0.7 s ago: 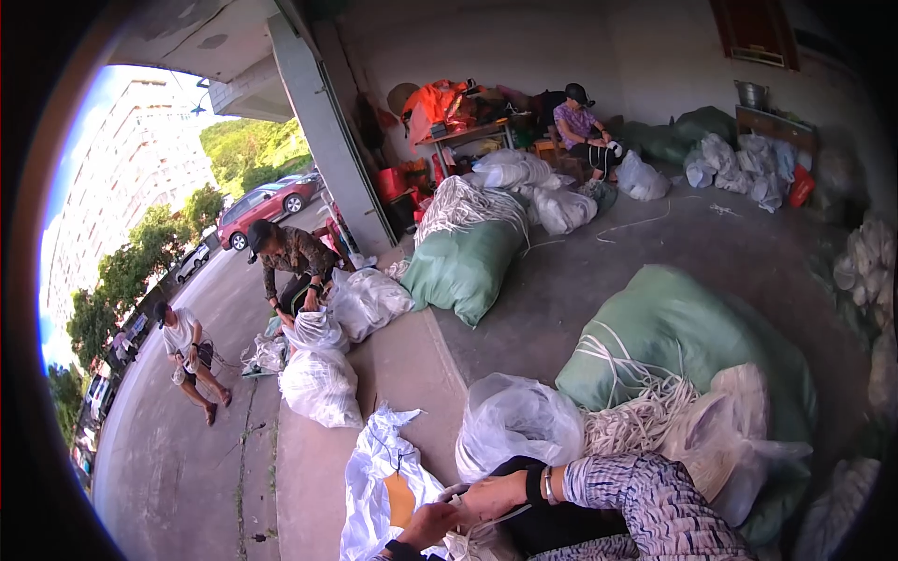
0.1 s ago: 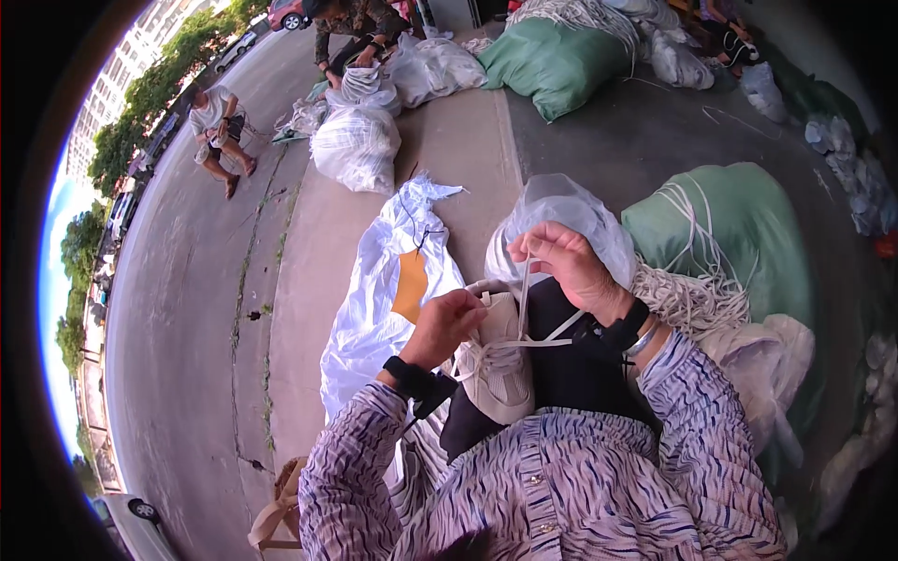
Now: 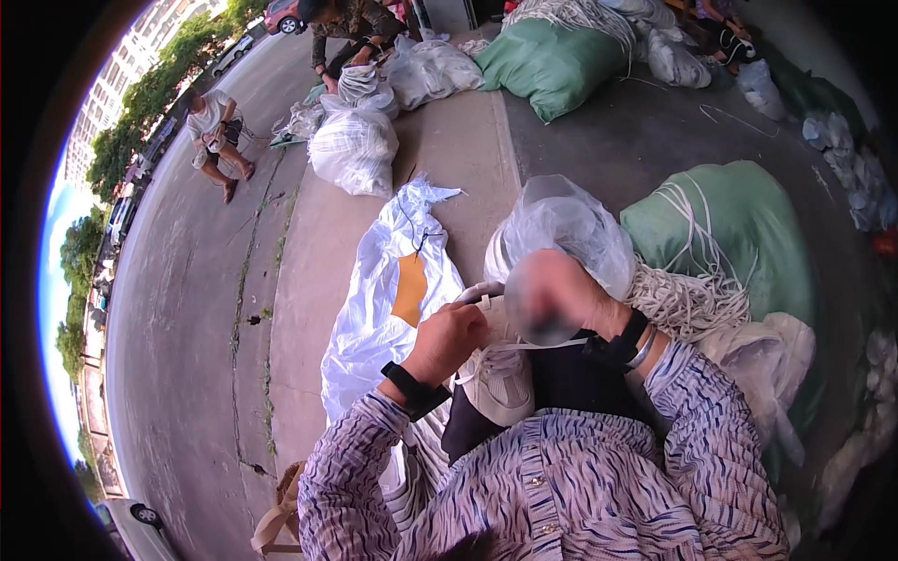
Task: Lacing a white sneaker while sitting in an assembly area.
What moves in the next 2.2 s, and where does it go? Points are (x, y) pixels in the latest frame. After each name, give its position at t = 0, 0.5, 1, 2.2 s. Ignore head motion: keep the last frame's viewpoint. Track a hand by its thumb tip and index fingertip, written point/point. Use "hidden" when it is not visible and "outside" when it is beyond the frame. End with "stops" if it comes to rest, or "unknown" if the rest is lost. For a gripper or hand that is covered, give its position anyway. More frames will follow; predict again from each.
left hand: (481, 329)/(477, 326) (484, 337)/(478, 338) (489, 336)/(487, 328) (504, 343)/(503, 335)
right hand: (527, 267)/(522, 274) (529, 307)/(517, 312) (529, 302)/(516, 307) (513, 313)/(512, 315)

